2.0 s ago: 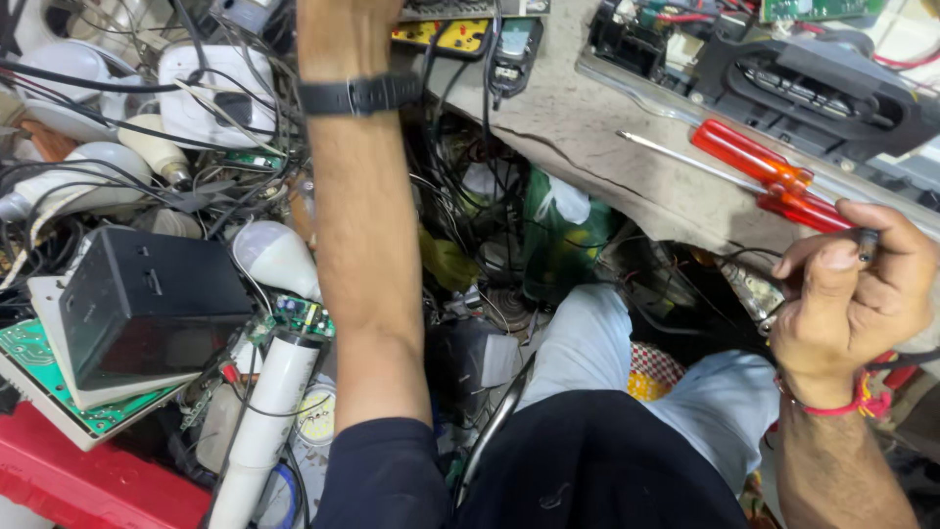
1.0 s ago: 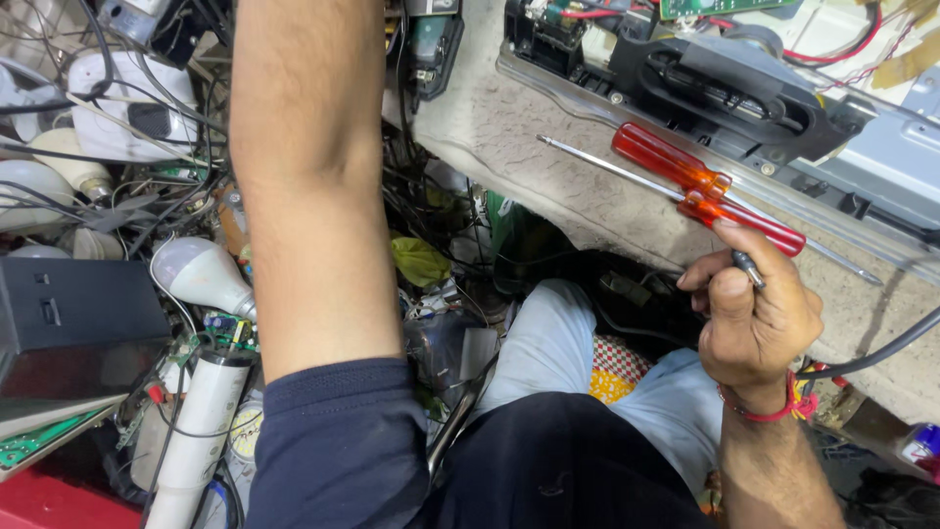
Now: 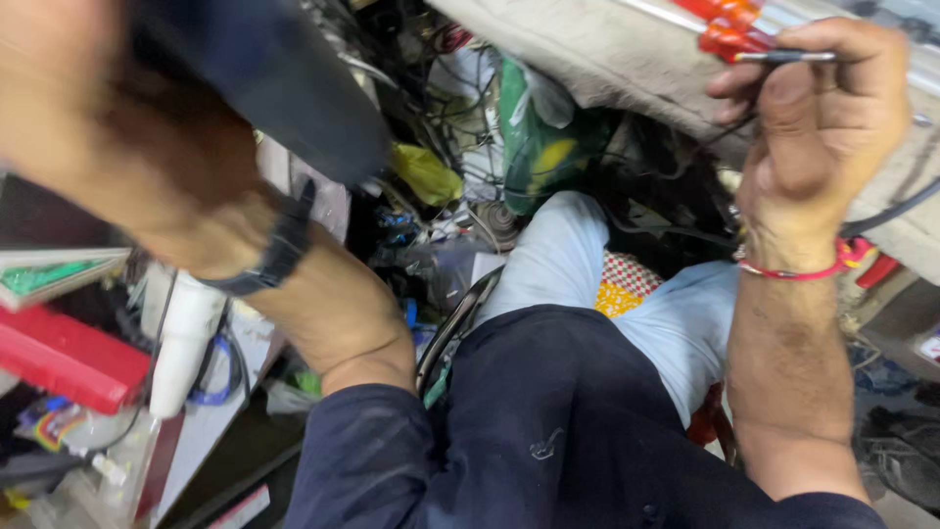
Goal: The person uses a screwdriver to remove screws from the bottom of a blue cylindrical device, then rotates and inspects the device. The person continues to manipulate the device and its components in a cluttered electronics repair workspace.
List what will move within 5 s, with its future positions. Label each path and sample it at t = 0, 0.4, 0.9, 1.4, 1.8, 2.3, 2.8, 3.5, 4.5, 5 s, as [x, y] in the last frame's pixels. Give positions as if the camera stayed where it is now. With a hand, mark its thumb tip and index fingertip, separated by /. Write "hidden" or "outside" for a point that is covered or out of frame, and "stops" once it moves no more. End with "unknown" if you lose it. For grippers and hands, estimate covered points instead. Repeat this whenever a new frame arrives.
dark blue cylindrical device with vented cap: [272, 81] [529, 247] [550, 244] [560, 243] [542, 239] [547, 234] [556, 233] [541, 231] [531, 223] [537, 233]
black cable with yellow-tipped barrel plug: [786, 57] [683, 257] [582, 280] [570, 275] [614, 263] [560, 259] [561, 262] [548, 277] [532, 263] [544, 278]
left hand: [281, 35]/outside [551, 307]/[476, 207] [562, 292]/[501, 211] [560, 287]/[502, 210] [555, 283]/[494, 211] [556, 278]/[491, 209] [556, 278]/[497, 211] [572, 271]/[490, 202] [561, 264]/[490, 210] [564, 269]/[481, 213]
right hand: [798, 71]/[804, 50] [650, 265]/[665, 240] [586, 285]/[593, 273] [575, 278]/[576, 272] [646, 277]/[621, 254] [568, 267]/[571, 264] [568, 269]/[567, 267] [555, 288]/[587, 263] [542, 287]/[549, 273] [536, 280]/[549, 265]

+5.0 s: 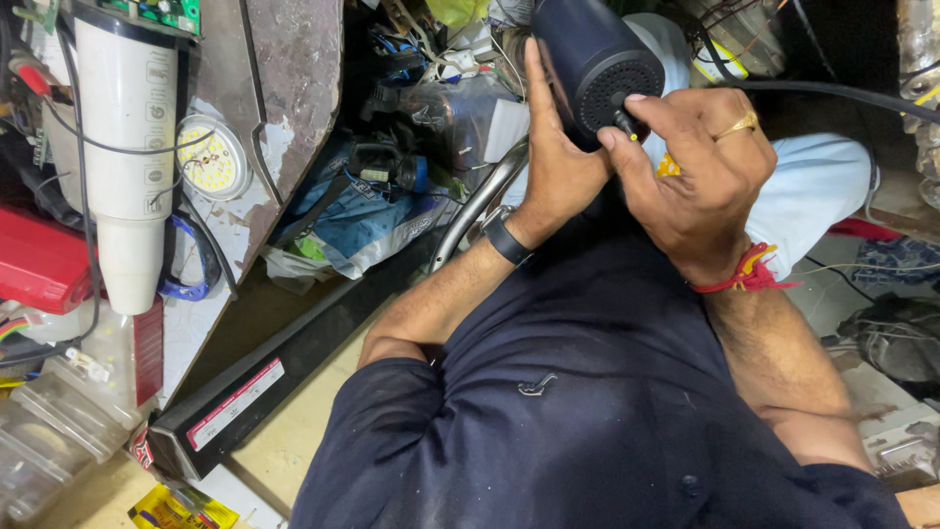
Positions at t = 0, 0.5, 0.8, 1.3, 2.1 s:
dark blue cylindrical device with vented cap: [602, 73] [596, 73] [595, 87] [608, 132] [603, 103]
black cable with yellow-tipped barrel plug: [624, 125] [621, 118] [613, 146] [666, 179] [677, 140]
left hand: [631, 130]/[526, 39] [622, 123]/[520, 34] [603, 160]/[541, 26] [608, 168]/[617, 78] [607, 135]/[603, 54]
right hand: [609, 130]/[638, 101] [616, 124]/[628, 112] [608, 144]/[621, 130] [647, 176]/[668, 167] [678, 153]/[685, 134]

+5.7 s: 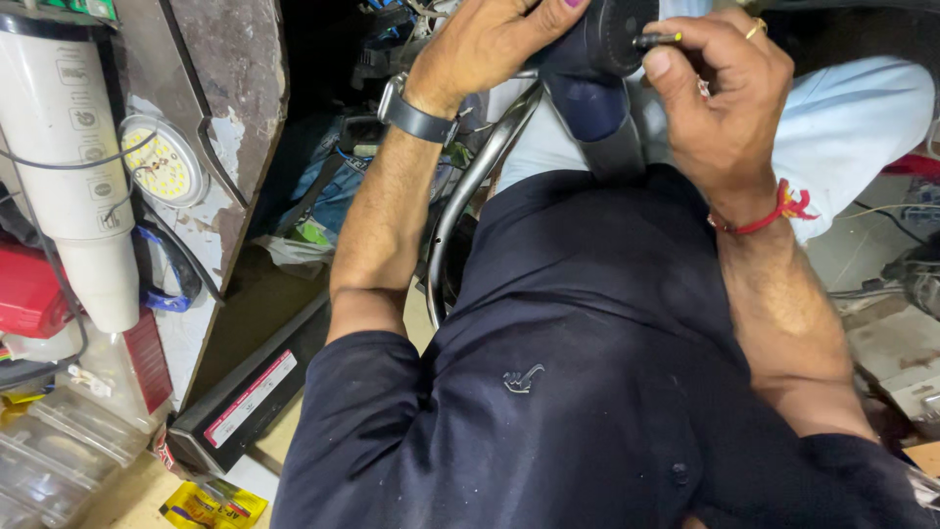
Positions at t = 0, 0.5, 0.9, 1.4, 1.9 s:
dark blue cylindrical device with vented cap: [602, 44] [597, 56] [593, 65] [587, 78] [587, 79]
black cable with yellow-tipped barrel plug: [655, 40] [617, 77] [609, 91] [604, 109] [602, 108]
right hand: [658, 58]/[653, 42] [614, 110]/[629, 85] [615, 117]/[625, 94] [609, 118]/[628, 107] [624, 108]/[637, 104]

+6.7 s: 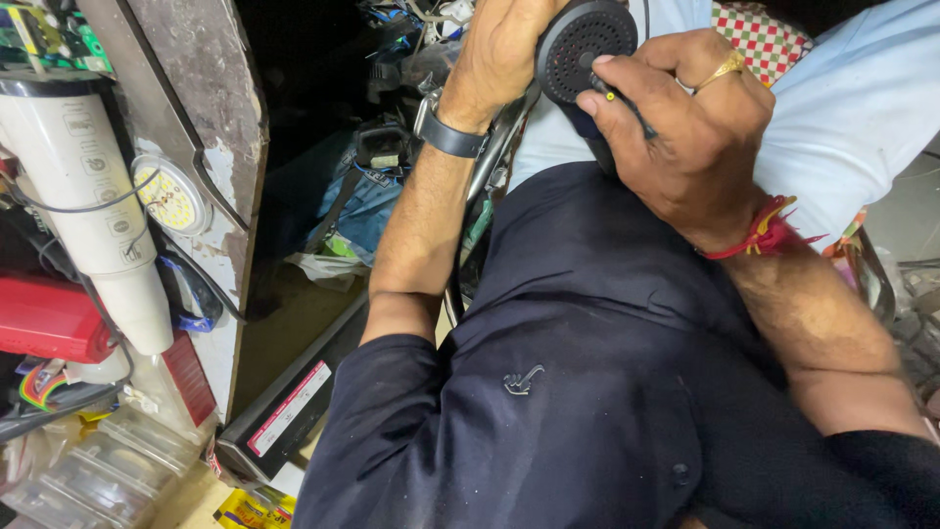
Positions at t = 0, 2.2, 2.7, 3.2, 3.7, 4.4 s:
black cable with yellow-tipped barrel plug: [602, 88] [627, 102] [627, 105] [618, 90] stops
right hand: [601, 102]/[614, 73] [612, 95]/[648, 85] [610, 98]/[648, 90] [629, 102]/[635, 74] [625, 99]/[627, 90] [622, 108]/[639, 74]

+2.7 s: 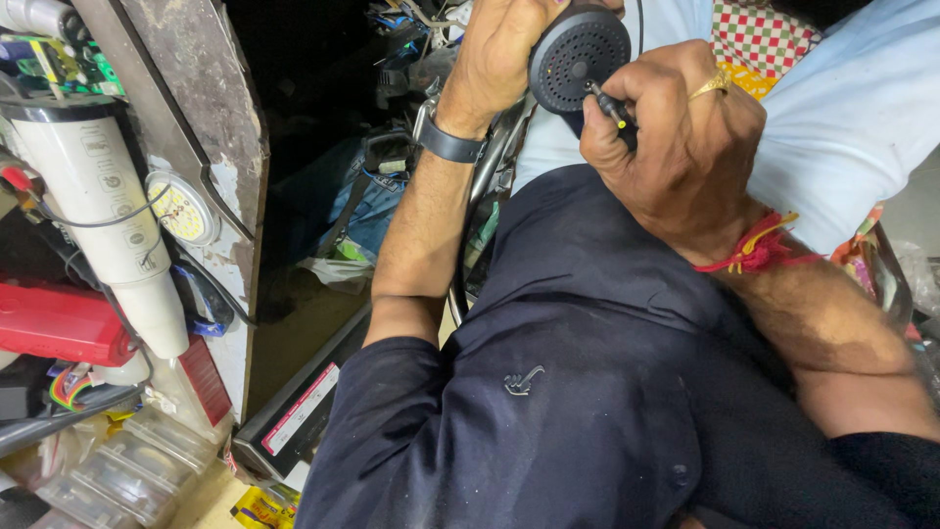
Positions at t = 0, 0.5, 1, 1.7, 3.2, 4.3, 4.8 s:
black cable with yellow-tipped barrel plug: [608, 107] [597, 93] [595, 97] [592, 98] [595, 101] [615, 132] [618, 122]
right hand: [591, 101]/[628, 92] [611, 105]/[612, 77] [607, 101]/[606, 93] [604, 111]/[616, 78] [602, 113]/[615, 82] [595, 145]/[613, 110] [606, 135]/[620, 102]

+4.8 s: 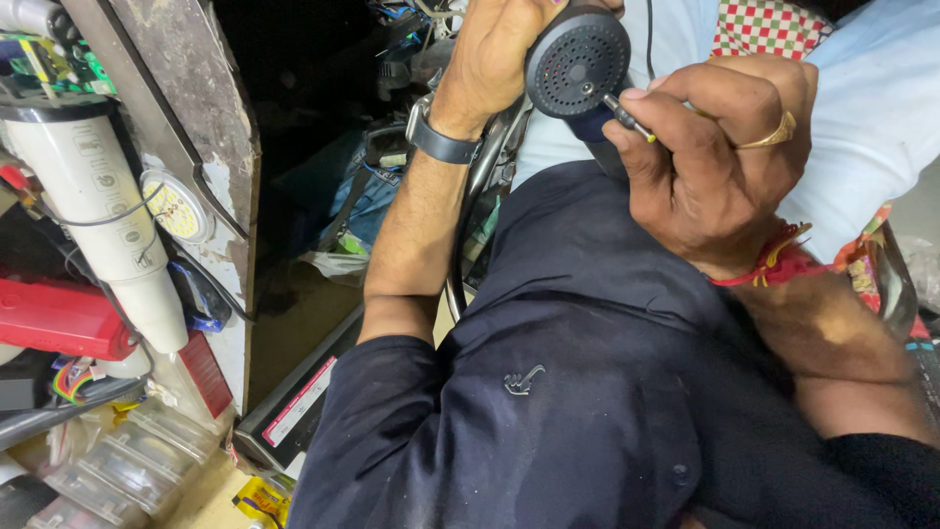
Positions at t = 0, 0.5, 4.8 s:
dark blue cylindrical device with vented cap: hidden [580, 70] [598, 49]
black cable with yellow-tipped barrel plug: [627, 118] [624, 117] [621, 79]
right hand: [614, 131]/[630, 97] [609, 135]/[629, 97] [637, 95]/[638, 75]

